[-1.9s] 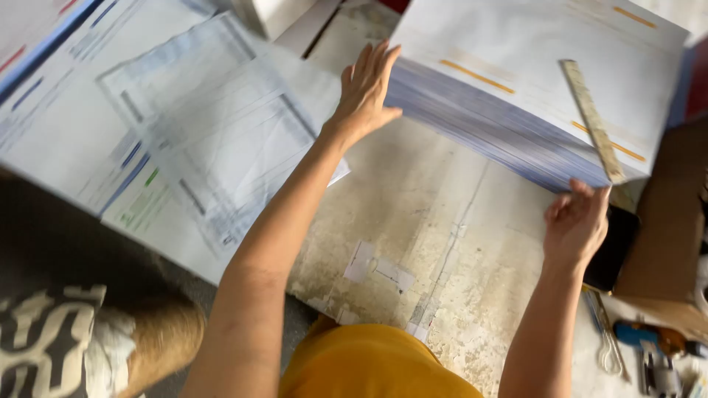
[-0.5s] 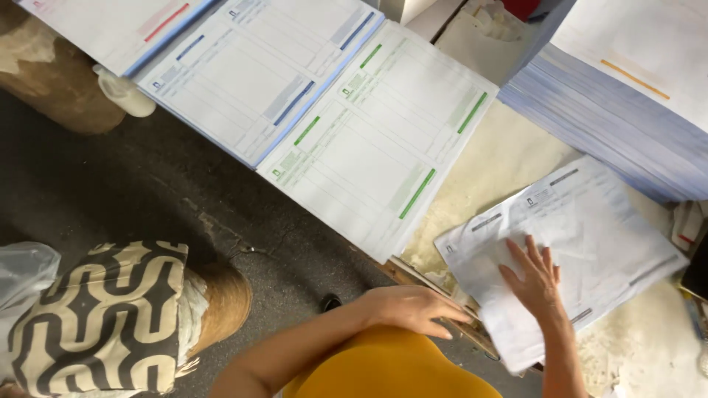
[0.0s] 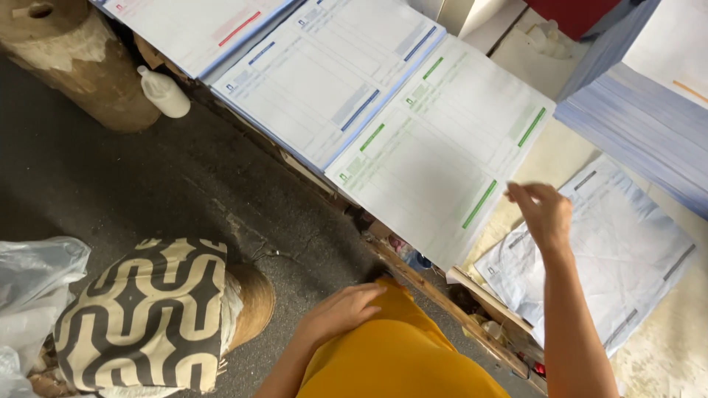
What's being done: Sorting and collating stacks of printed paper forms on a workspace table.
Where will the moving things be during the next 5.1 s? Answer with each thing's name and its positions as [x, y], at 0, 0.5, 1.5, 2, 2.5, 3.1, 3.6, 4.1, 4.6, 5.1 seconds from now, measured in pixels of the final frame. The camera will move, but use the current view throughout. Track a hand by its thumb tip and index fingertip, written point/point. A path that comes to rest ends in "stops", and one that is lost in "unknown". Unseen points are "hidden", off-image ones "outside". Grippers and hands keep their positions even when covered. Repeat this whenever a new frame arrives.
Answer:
left hand: [378, 308]/[381, 285] [320, 247]/[325, 227] [265, 107]/[285, 108] unknown
right hand: [513, 187]/[514, 186] outside unknown

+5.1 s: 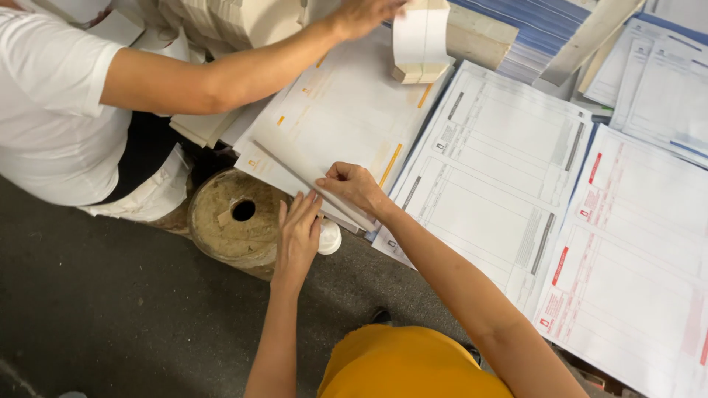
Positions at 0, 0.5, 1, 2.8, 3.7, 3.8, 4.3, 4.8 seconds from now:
first collated set of forms with orange top sheet: [348, 116] [350, 118] [353, 218] [679, 270] [632, 278] [624, 271] outside [656, 264]
second collated set of forms with orange top sheet: hidden hidden [386, 67] [436, 165] hidden hidden [360, 126] [464, 159]
left hand: [317, 217]/[319, 197] [314, 196]/[311, 189] [298, 168]/[294, 163] [408, 269]/[402, 262] unknown
right hand: [319, 183]/[329, 188] [339, 193]/[304, 187] [439, 302]/[436, 295] [606, 368]/[589, 347] [565, 374]/[561, 359] [558, 364]/[556, 357] outside [594, 364]/[606, 364]

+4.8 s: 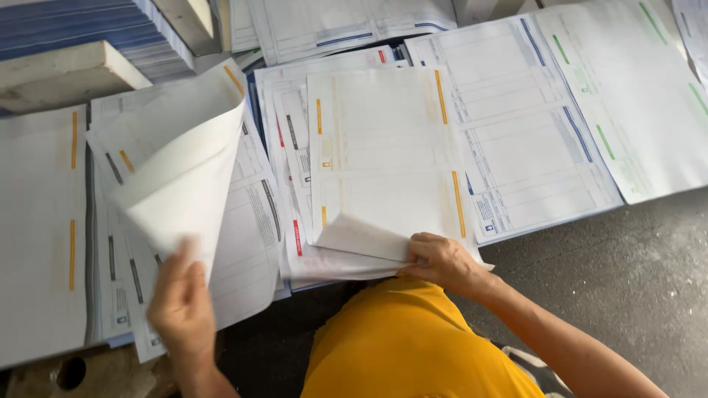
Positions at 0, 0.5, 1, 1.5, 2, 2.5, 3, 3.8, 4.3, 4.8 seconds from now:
first collated set of forms with orange top sheet: [387, 160] [468, 111] [511, 138] [501, 127] [567, 100] [668, 87] [640, 93] outside [644, 65] [663, 61]
second collated set of forms with orange top sheet: [183, 193] [325, 201] [336, 189] [324, 145] [440, 143] [480, 137] [473, 122] [550, 120] [563, 163] [580, 166]
left hand: [198, 268]/[180, 245] [387, 265]/[396, 255] [371, 267]/[364, 267] [376, 211]/[373, 193] [538, 191]/[547, 180] [558, 216]/[547, 217] [531, 180]/[521, 180] [634, 197]/[626, 188] [656, 177]/[643, 175] [624, 198]/[619, 187]
right hand: [406, 269]/[416, 260] [523, 98]/[524, 59] [539, 236]/[544, 228] [534, 225]/[536, 221] [610, 87]/[600, 71] [705, 161]/outside [672, 185]/[664, 179] outside [683, 122]/[653, 124] [682, 113]/[661, 112]

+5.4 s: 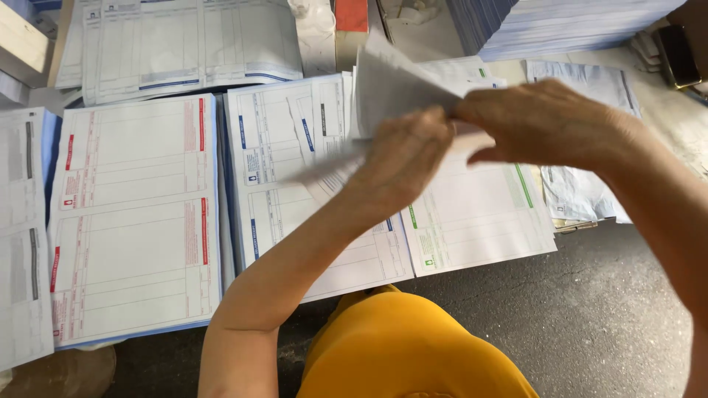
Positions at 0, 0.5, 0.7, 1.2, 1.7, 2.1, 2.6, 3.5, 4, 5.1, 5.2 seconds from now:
first collated set of forms with orange top sheet: [398, 99] [456, 80] [476, 73] [454, 117] [439, 115] [525, 132] [581, 143] hidden hidden hidden hidden
left hand: [441, 136]/[436, 143] [275, 81]/[157, 43] [314, 90]/[284, 51] [310, 122]/[304, 103] [299, 119]/[256, 95] [319, 200]/[310, 176] [320, 204]/[310, 181] outside outside outside outside

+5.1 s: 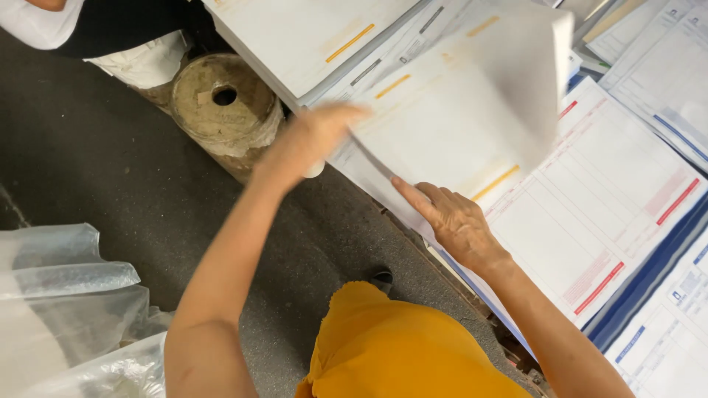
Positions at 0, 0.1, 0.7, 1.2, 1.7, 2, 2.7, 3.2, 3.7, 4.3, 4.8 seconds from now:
third collated set of forms with orange top sheet: [459, 111] [483, 118] [490, 128] [594, 156] [622, 234] [622, 236] [629, 254] outside outside outside outside
fourth collated set of forms with orange top sheet: [310, 39] [310, 39] [312, 32] [359, 63] [396, 92] [402, 92] [483, 131] [560, 207] [544, 223] [582, 228] outside
left hand: [346, 132]/[361, 124] [292, 95]/[315, 75] [280, 84]/[276, 82] [380, 144]/[396, 152] [382, 197]/[399, 190] [378, 192]/[395, 192] [464, 199]/[490, 198] [493, 301]/[500, 294] [482, 243]/[477, 213] [494, 259]/[504, 227] [634, 356]/[670, 364]
right hand: [443, 213]/[398, 181] [440, 220]/[398, 198] [435, 208]/[442, 204] [562, 274]/[541, 256] [511, 319]/[516, 304] [498, 325]/[509, 313] [632, 318]/[659, 295] outside outside outside outside

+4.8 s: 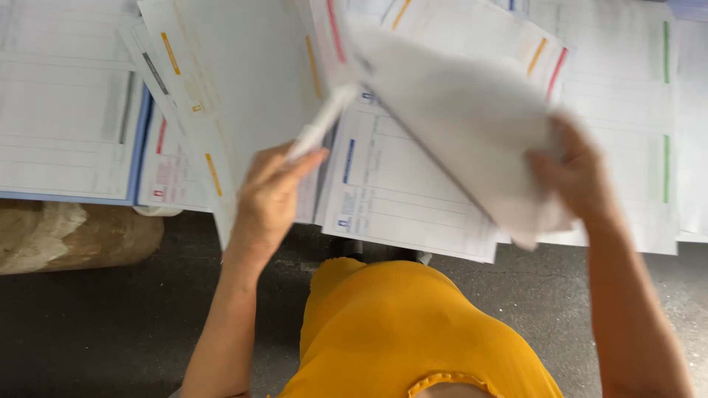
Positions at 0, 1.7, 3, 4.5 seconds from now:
third collated set of forms with orange top sheet: [465, 116] outside outside [665, 71]
fourth collated set of forms with orange top sheet: [249, 105] [526, 128] hidden hidden
left hand: [303, 176]/[319, 162] [563, 222]/[559, 216] outside outside
right hand: [533, 157]/[546, 119] outside outside outside

